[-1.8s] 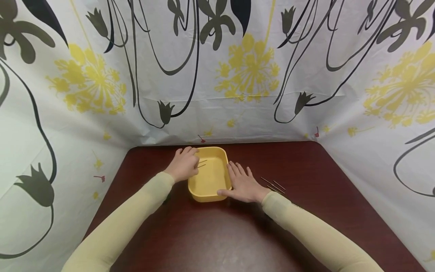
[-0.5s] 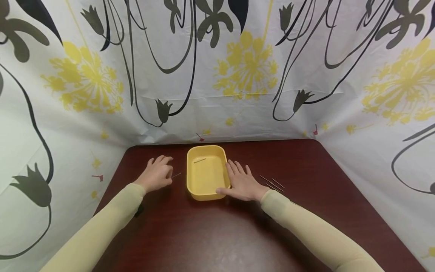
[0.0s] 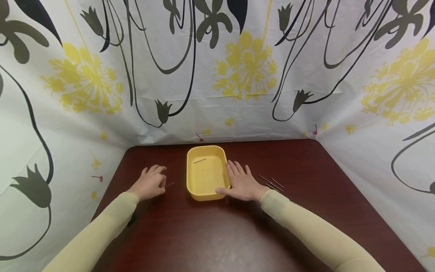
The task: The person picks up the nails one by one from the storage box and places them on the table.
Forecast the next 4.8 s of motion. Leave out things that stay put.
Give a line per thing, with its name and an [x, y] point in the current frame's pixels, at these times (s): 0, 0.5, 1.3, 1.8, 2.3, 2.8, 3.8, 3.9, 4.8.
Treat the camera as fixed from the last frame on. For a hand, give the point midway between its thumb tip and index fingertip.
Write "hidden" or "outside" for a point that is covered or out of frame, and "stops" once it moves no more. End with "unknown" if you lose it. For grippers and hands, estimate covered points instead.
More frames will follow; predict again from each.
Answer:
thin metal nail: [170, 184] [169, 190] [166, 192] stops
left hand: [166, 190] [165, 194] [171, 186] [189, 161] [210, 159] [215, 162] [205, 163] stops

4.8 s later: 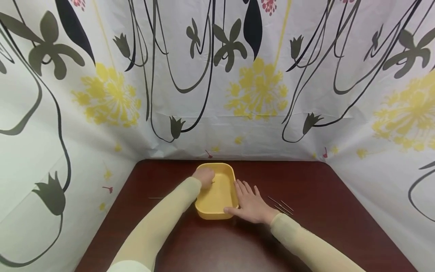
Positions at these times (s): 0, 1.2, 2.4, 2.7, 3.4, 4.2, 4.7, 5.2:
thin metal nail: hidden [217, 183] [216, 181] [215, 181] [203, 182] [187, 192] [181, 202] [177, 210]
left hand: [214, 181] [216, 185] [214, 185] [213, 184] [200, 185] [184, 196] [178, 205] [175, 215]

